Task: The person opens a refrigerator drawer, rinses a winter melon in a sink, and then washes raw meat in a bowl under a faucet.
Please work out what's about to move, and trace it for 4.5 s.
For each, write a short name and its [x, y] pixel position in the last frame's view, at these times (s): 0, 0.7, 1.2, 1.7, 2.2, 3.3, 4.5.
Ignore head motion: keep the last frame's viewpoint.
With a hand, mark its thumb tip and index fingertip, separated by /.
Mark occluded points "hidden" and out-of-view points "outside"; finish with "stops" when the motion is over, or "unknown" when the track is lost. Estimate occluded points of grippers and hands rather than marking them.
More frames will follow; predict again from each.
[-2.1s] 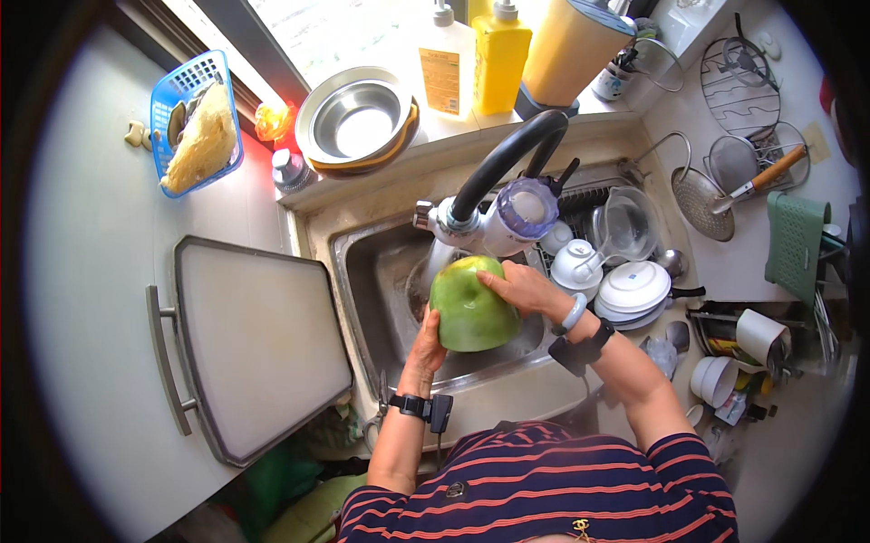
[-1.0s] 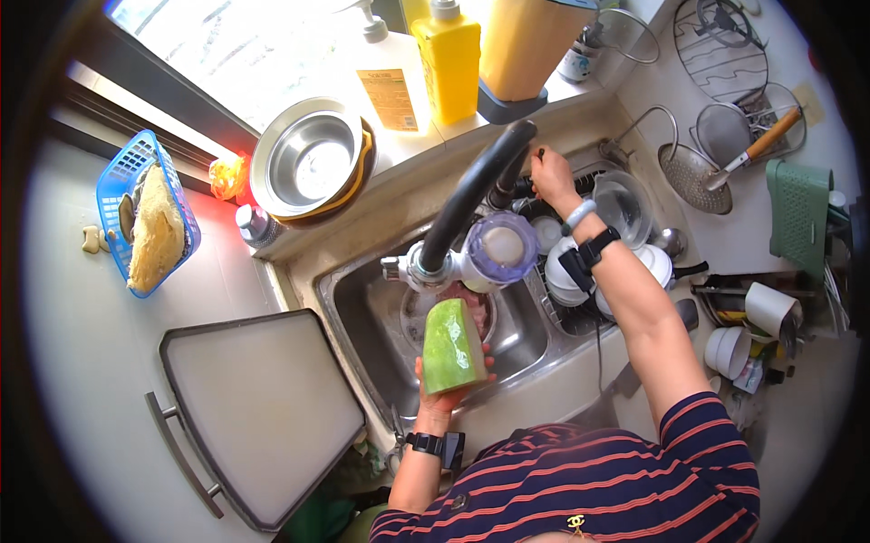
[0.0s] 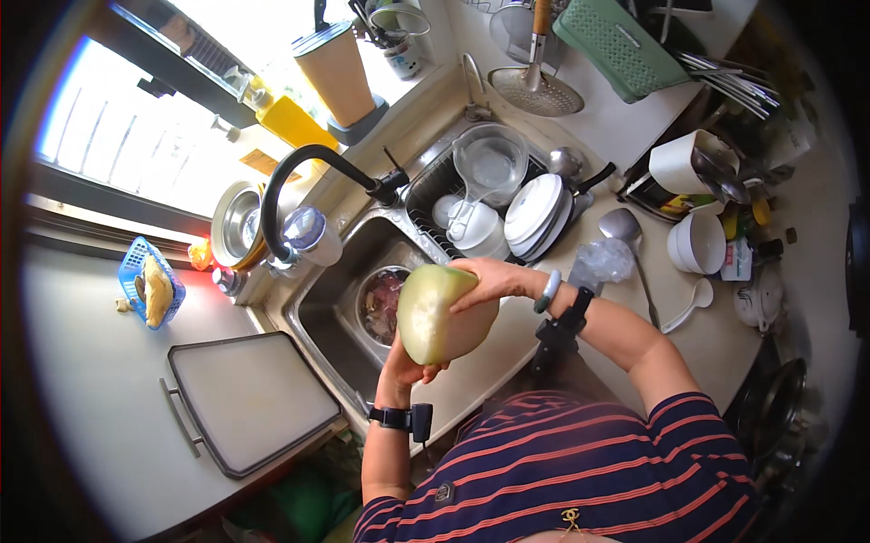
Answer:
winter melon piece: [444, 314] [573, 294] [638, 313] [652, 297] [658, 296] [658, 296] hidden
kitchen scissors: [385, 432] [385, 432] [385, 432] [385, 432] [385, 432] [384, 448] [393, 459]
left hand: [405, 310]/[449, 320] [547, 292]/[557, 302] [593, 312]/[587, 291] [522, 389]/[510, 376] [409, 476]/[397, 471] [378, 472]/[357, 455] [275, 365]/[268, 354]
right hand: [458, 312]/[441, 277] [629, 293]/[609, 283] [671, 315]/[660, 307] [679, 326]/[680, 311] [637, 395]/[625, 389] [400, 301]/[406, 303] [371, 351]/[375, 345]

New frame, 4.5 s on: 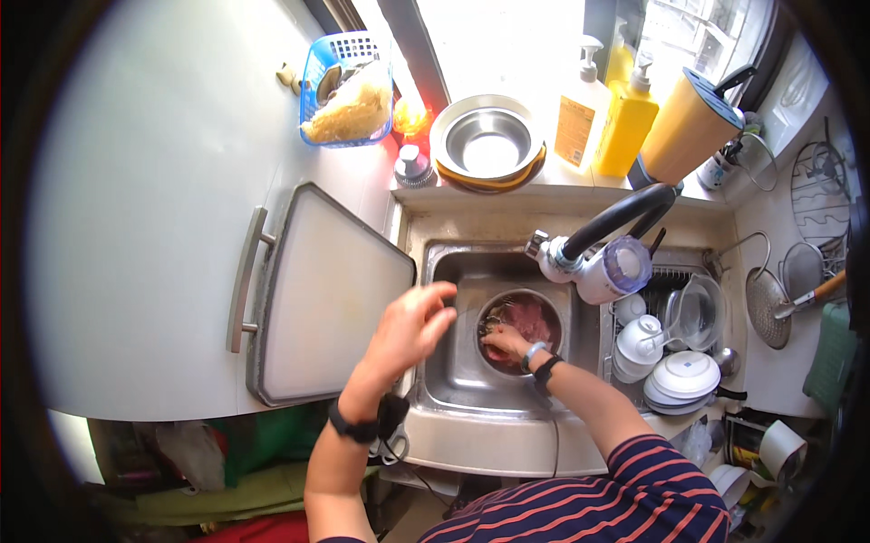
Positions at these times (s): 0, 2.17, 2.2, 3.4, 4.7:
small steel bowl: [487, 141] [442, 383] [443, 382] [433, 411] [430, 428]
bunch of abalones: [492, 330] hidden hidden [446, 397] [434, 423]
left hand: [451, 311]/[451, 289] [453, 415]/[453, 416] [454, 413]/[454, 414] [431, 450]/[430, 446] [421, 446]/[426, 444]
right hand: [481, 338]/[489, 336] [489, 307]/[487, 309] [490, 307]/[487, 310] [486, 341]/[486, 334] [522, 384]/[521, 374]

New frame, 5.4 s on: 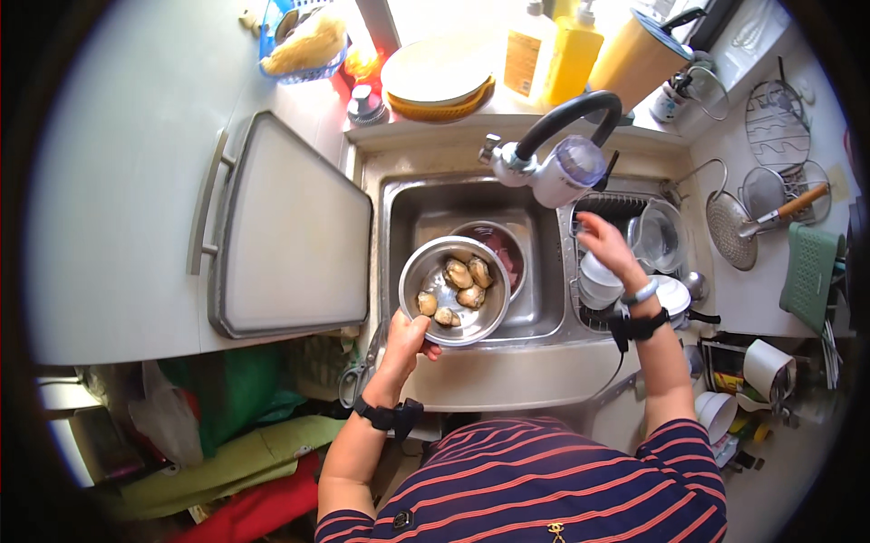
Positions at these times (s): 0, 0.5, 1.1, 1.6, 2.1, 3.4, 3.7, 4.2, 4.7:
small steel bowl: [454, 291] [505, 241] [494, 209] [488, 218] [498, 236] [546, 359] [563, 372] [567, 388] [567, 388]
bunch of abalones: [458, 289] [513, 237] [499, 211] [496, 227] [500, 243] [550, 363] [566, 378] [552, 383] [551, 382]
white and blue salt packet: hidden hidden hidden hidden [738, 434] [738, 434] [738, 434] [745, 462] [572, 426]
black faucet lever: [610, 164] [620, 154] [629, 155] stops
left hand: [425, 319]/[431, 307] [479, 267]/[483, 261] [471, 238]/[475, 233] [466, 248]/[471, 244] [466, 257]/[470, 254] [506, 359]/[511, 353] [528, 364]/[523, 361] [494, 373]/[494, 360] [555, 446]/[565, 424]
right hand: [580, 233]/[581, 211] [609, 141]/[616, 160] [621, 145]/[616, 168] [627, 159]/[629, 157] [627, 175]/[632, 167] [720, 420]/[720, 416] [738, 449]/[735, 454] [758, 455]/[745, 459] [604, 482]/[579, 483]

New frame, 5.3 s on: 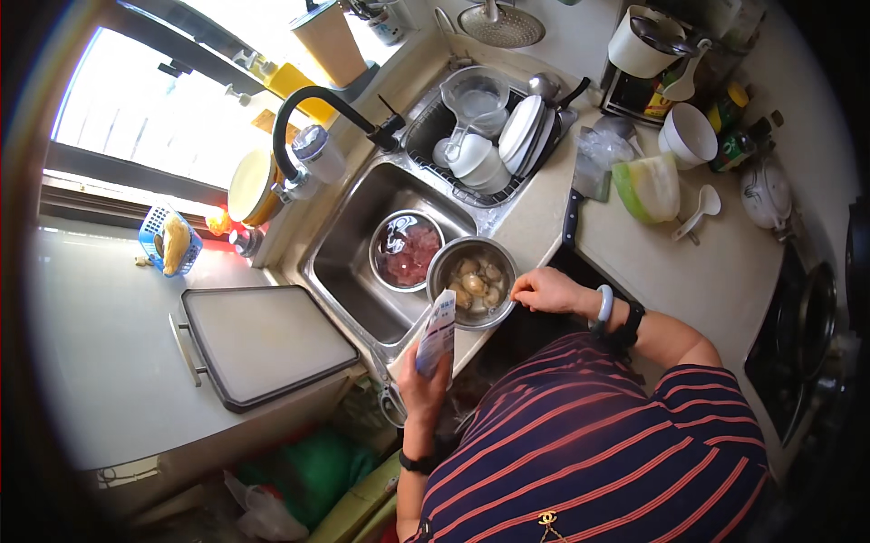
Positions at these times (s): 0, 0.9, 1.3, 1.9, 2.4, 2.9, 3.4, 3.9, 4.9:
small steel bowl: [473, 282] [474, 283] [473, 285] [477, 272] [477, 272] [477, 272] [453, 297] [409, 369] [414, 386]
bunch of abalones: [476, 286] [475, 283] [476, 287] [481, 275] [481, 275] [481, 275] [455, 300] [410, 369] [413, 386]
white and blue salt packet: [436, 334] [455, 343] [432, 335] [420, 323] [626, 169] [734, 148] [711, 160] [677, 212] [677, 212]
steel bowl of raw meat: [408, 251] [408, 251] [408, 251] [408, 251] [408, 251] [408, 251] [408, 251] [408, 251] [414, 270]
left hand: [445, 354]/[425, 342] [458, 354]/[442, 343] [441, 353]/[423, 343] [448, 340]/[425, 319] [508, 283]/[487, 229] [411, 317]/[403, 303] [447, 320]/[443, 307] [416, 392]/[409, 379] [406, 417]/[406, 417]
right hand: [518, 295]/[515, 298] [522, 306]/[519, 305] [523, 303]/[520, 302] [466, 338]/[440, 307] [624, 182]/[620, 182] [730, 160]/[732, 163] [724, 172]/[731, 165] [523, 228]/[505, 212] [426, 258]/[419, 246]

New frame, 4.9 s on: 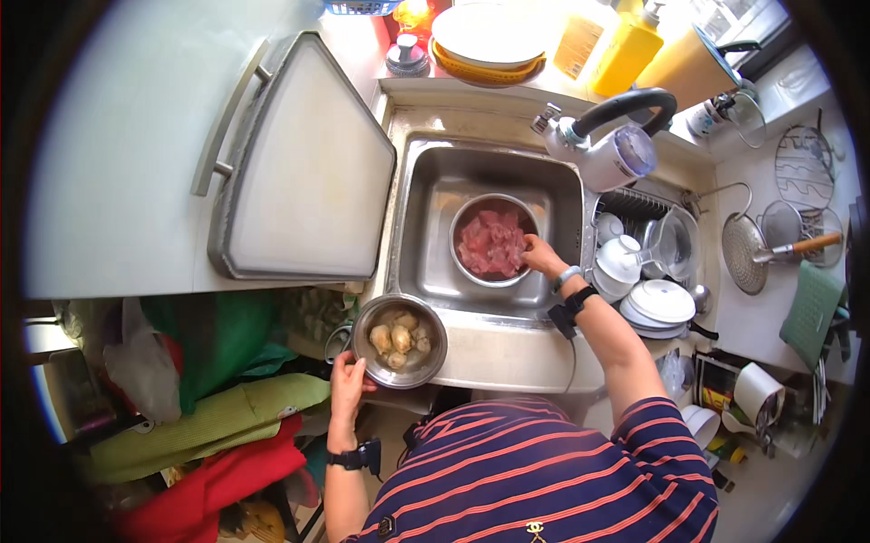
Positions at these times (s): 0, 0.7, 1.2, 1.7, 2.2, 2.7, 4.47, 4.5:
left hand: [361, 357]/[357, 351] [362, 379]/[361, 374] [360, 390]/[360, 385] [363, 401]/[364, 397] [373, 402]/[372, 398] [377, 396]/[376, 392] [381, 405]/[381, 402] [381, 406]/[380, 403]
right hand: [520, 251]/[522, 233] [489, 235]/[487, 231] [482, 257]/[468, 247] [491, 238]/[489, 222] [496, 259]/[501, 218] [482, 266]/[462, 236] [501, 253]/[484, 223] [504, 251]/[488, 219]

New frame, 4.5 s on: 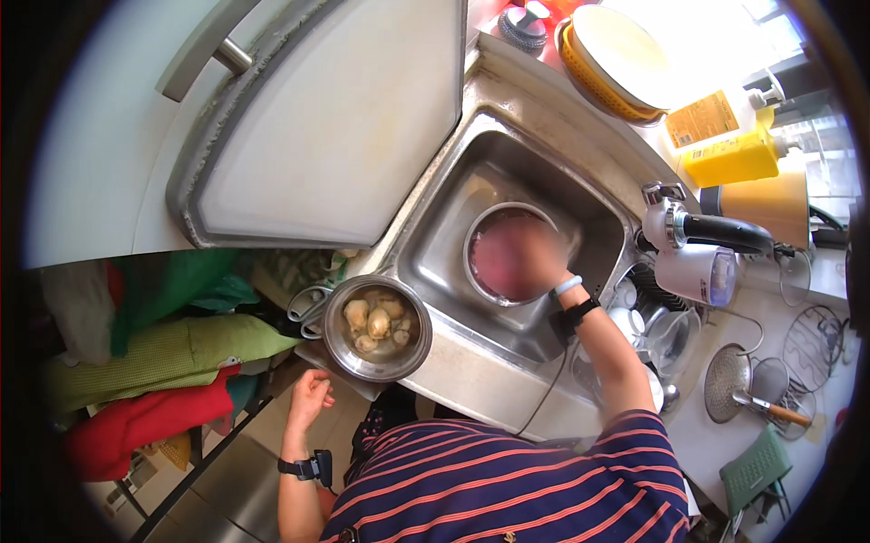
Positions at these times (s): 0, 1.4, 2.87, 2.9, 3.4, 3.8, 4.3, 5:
right hand: [522, 264]/[523, 223] [494, 221]/[512, 213] [514, 230]/[512, 236] [515, 231]/[512, 236] [507, 281]/[513, 241] [510, 253]/[509, 235] [504, 261]/[495, 228] [505, 260]/[496, 240]

